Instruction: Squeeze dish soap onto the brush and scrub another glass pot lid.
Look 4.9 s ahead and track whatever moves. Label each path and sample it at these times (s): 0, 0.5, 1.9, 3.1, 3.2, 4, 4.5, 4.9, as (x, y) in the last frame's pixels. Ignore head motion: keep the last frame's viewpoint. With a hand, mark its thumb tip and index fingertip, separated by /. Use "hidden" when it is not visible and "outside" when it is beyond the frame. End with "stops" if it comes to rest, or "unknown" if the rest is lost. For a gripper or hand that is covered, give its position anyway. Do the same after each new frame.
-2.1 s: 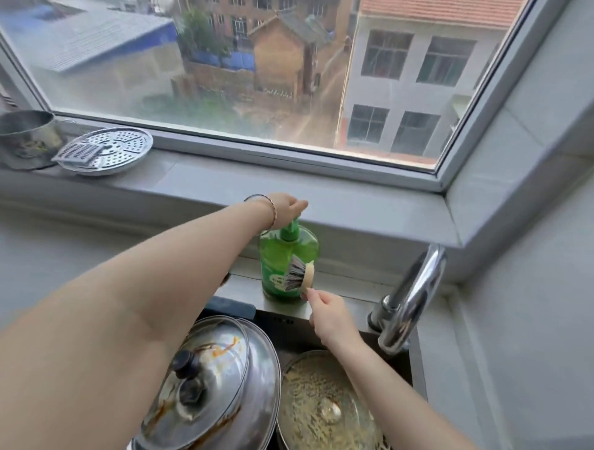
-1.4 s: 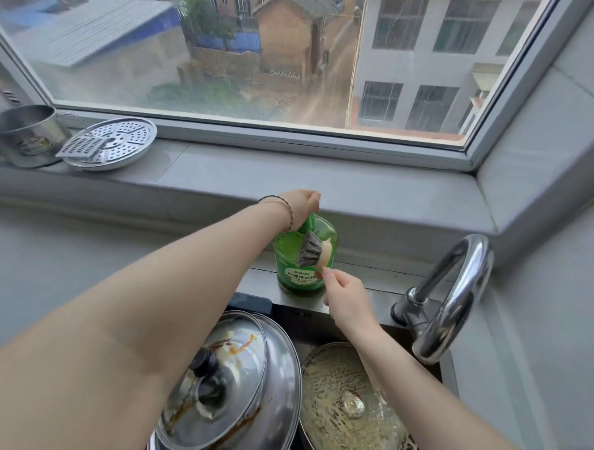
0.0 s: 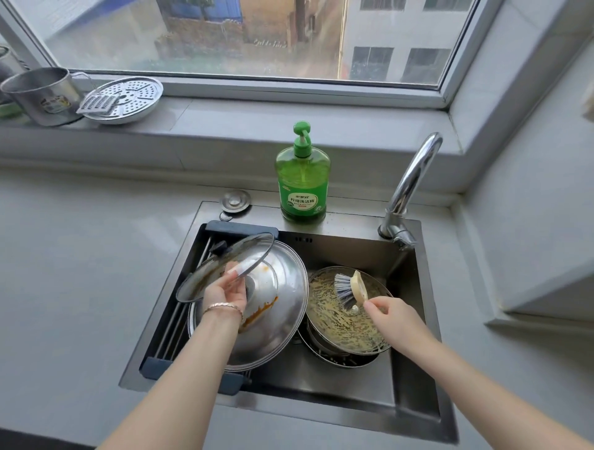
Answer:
wooden-handled dish brush: (355, 289) (378, 305) (344, 330) (375, 274) (347, 300) (381, 264) (338, 311) (326, 336)
glass pot lid with black knob: (226, 267) (263, 255) (349, 312) (356, 331) (354, 333) (354, 338) (343, 317) (335, 299)
left hand: (241, 274)/(239, 260) (223, 241)/(250, 245) (319, 270)/(342, 293) (324, 359)/(354, 305) (319, 361)/(354, 309) (314, 363)/(351, 317) (310, 284)/(329, 290) (289, 267)/(313, 277)
right hand: (365, 299)/(358, 307) (387, 317)/(383, 314) (349, 350)/(341, 328) (377, 291)/(371, 264) (350, 321)/(343, 286) (383, 269)/(380, 253) (338, 331)/(334, 299) (327, 361)/(318, 326)

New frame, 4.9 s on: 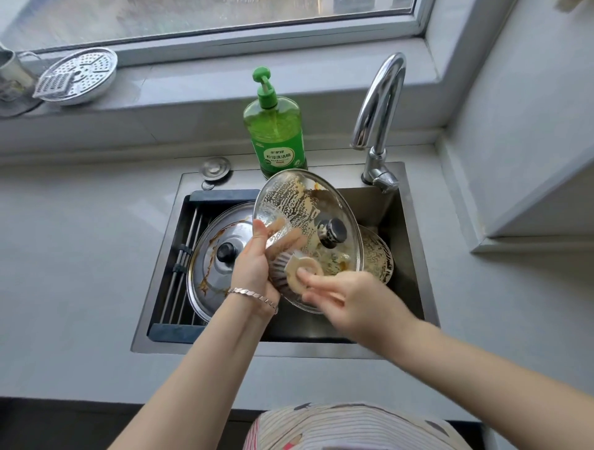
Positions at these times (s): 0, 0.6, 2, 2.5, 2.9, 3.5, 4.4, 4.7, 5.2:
wooden-handled dish brush: (300, 273) (313, 282) (370, 258) (355, 231) (383, 230) (320, 259) (317, 238) (323, 241) (317, 280)
glass pot lid with black knob: (308, 239) (288, 230) (279, 242) (333, 283) (333, 253) (317, 251) (319, 259) (309, 248) (295, 240)
left hand: (260, 215)/(286, 222) (228, 210)/(259, 217) (219, 225)/(247, 236) (282, 220)/(303, 244) (301, 229)/(319, 240) (268, 227)/(303, 236) (268, 232)/(302, 244) (255, 226)/(289, 239) (233, 224)/(267, 234)
right hand: (302, 294)/(293, 266) (315, 304)/(306, 281) (367, 268)/(365, 251) (325, 260)/(339, 243) (345, 228)/(354, 243) (325, 268)/(316, 231) (314, 242)/(308, 217) (318, 252)/(311, 225) (315, 297)/(304, 267)

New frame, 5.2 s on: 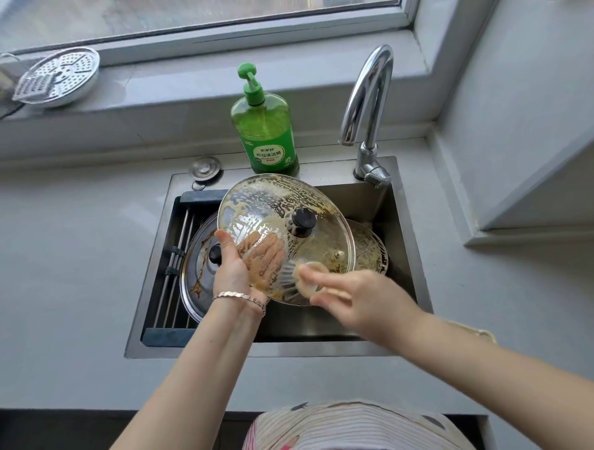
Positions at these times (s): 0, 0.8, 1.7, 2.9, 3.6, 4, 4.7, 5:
wooden-handled dish brush: (308, 279) (336, 248) (355, 231) (334, 217) (350, 240) (329, 279) (309, 227) (311, 228)
glass pot lid with black knob: (286, 239) (268, 233) (284, 243) (306, 268) (279, 253) (259, 236) (274, 241) (281, 247)
left hand: (221, 225)/(257, 234) (204, 227)/(242, 233) (215, 228)/(256, 240) (236, 226)/(264, 251) (206, 228)/(242, 234) (189, 219)/(224, 224) (237, 213)/(248, 245) (260, 227)/(271, 249)
right hand: (307, 297)/(295, 267) (334, 250)/(330, 229) (353, 228)/(353, 212) (338, 224)/(330, 196) (355, 250)/(347, 224) (335, 288)/(324, 262) (315, 234)/(308, 205) (317, 232)/(309, 207)

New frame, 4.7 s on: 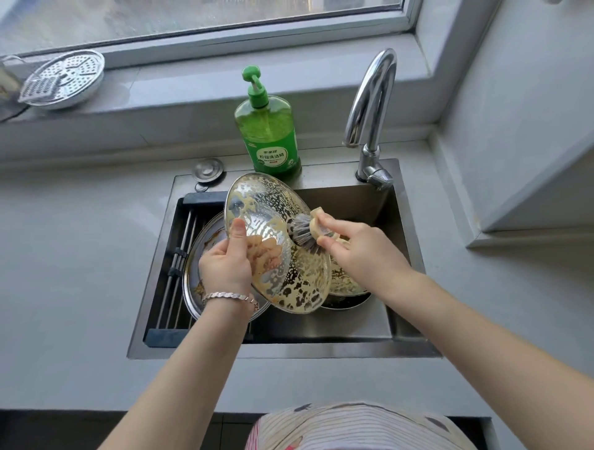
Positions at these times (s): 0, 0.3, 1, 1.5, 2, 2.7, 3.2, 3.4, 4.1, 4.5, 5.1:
wooden-handled dish brush: (313, 228) (315, 229) (336, 230) (366, 243) (430, 242) (440, 236) (349, 261) (327, 276) (355, 252) (346, 216) (345, 218)
glass pot lid with black knob: (278, 242) (285, 248) (290, 251) (308, 257) (363, 270) (350, 260) (340, 277) (339, 282) (332, 279) (348, 286) (345, 287)
left hand: (242, 214)/(253, 245) (265, 228)/(276, 250) (270, 227)/(278, 249) (290, 235)/(293, 250) (399, 276)/(374, 279) (308, 293)/(316, 257) (310, 312)/(311, 247) (312, 312)/(321, 254) (303, 313)/(310, 249) (312, 316)/(326, 261) (308, 313)/(322, 266)
right hand: (319, 235)/(312, 207) (321, 233)/(313, 208) (337, 225)/(336, 209) (362, 240)/(368, 228) (390, 259)/(402, 266) (413, 272)/(409, 265) (361, 271)/(349, 247) (342, 293)/(321, 269) (365, 266)/(349, 244) (362, 231)/(347, 211) (355, 236)/(342, 212)

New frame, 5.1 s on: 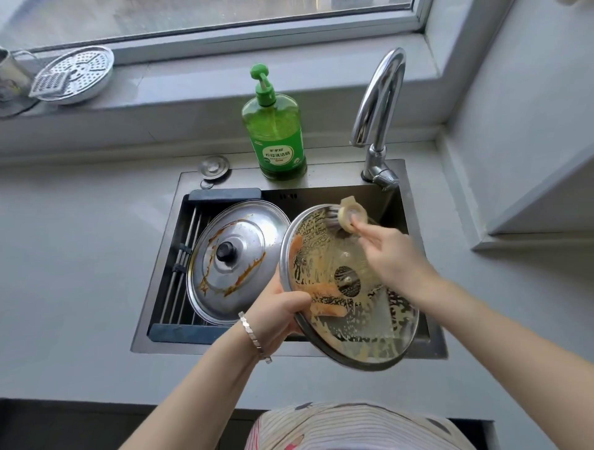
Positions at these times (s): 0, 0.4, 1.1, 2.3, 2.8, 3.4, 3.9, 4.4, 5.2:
wooden-handled dish brush: (350, 217) (320, 226) (315, 262) (353, 288) (341, 318) (380, 255) (395, 230) (358, 256) (359, 295)
glass pot lid with black knob: (349, 286) (342, 281) (332, 270) (313, 264) (315, 273) (307, 283) (308, 242) (316, 255) (310, 269)
left hand: (312, 312)/(326, 264) (312, 308)/(323, 264) (299, 303)/(313, 260) (275, 289)/(278, 228) (273, 293)/(279, 233) (258, 252)/(285, 252) (295, 295)/(306, 270) (293, 299)/(301, 252) (279, 301)/(276, 241)
right hand: (360, 236)/(348, 212) (332, 248)/(319, 221) (338, 278)/(311, 257) (371, 299)/(345, 293) (363, 331)/(337, 327) (367, 274)/(363, 266) (378, 249)/(378, 235) (368, 270)/(353, 263) (370, 307)/(355, 309)

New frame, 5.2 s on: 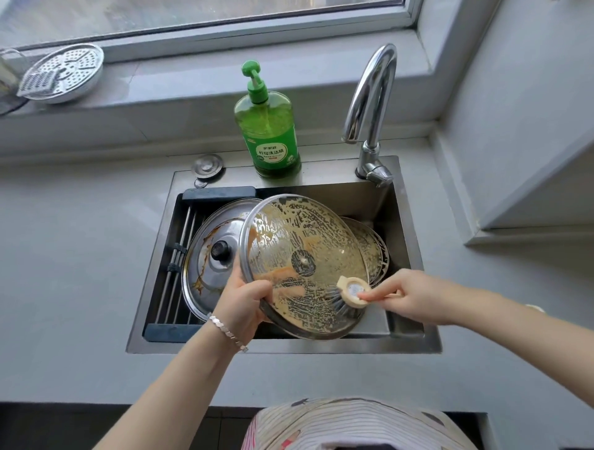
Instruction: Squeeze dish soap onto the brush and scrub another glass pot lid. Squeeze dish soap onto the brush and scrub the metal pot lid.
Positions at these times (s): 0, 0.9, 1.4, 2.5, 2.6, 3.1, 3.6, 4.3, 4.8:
wooden-handled dish brush: (353, 291) (361, 255) (368, 258) (367, 248) (364, 244) (333, 225) (326, 240) (280, 114) (273, 112)
glass pot lid with black knob: (304, 266) (323, 292) (315, 271) (338, 258) (338, 256) (340, 246) stops
left hand: (273, 299)/(269, 239) (293, 309)/(285, 244) (282, 296)/(278, 233) (329, 254)/(308, 233) (327, 248)/(318, 239) (276, 234)/(274, 221) (253, 243)/(252, 231) (262, 53)/(260, 76) (265, 69)/(271, 83)
right hand: (364, 303)/(349, 305) (380, 263)/(360, 259) (382, 267)/(366, 263) (369, 295)/(375, 280) (373, 284)/(378, 276) (346, 250)/(350, 245) (337, 255)/(336, 251) (284, 123)/(279, 132) (276, 124)/(271, 129)

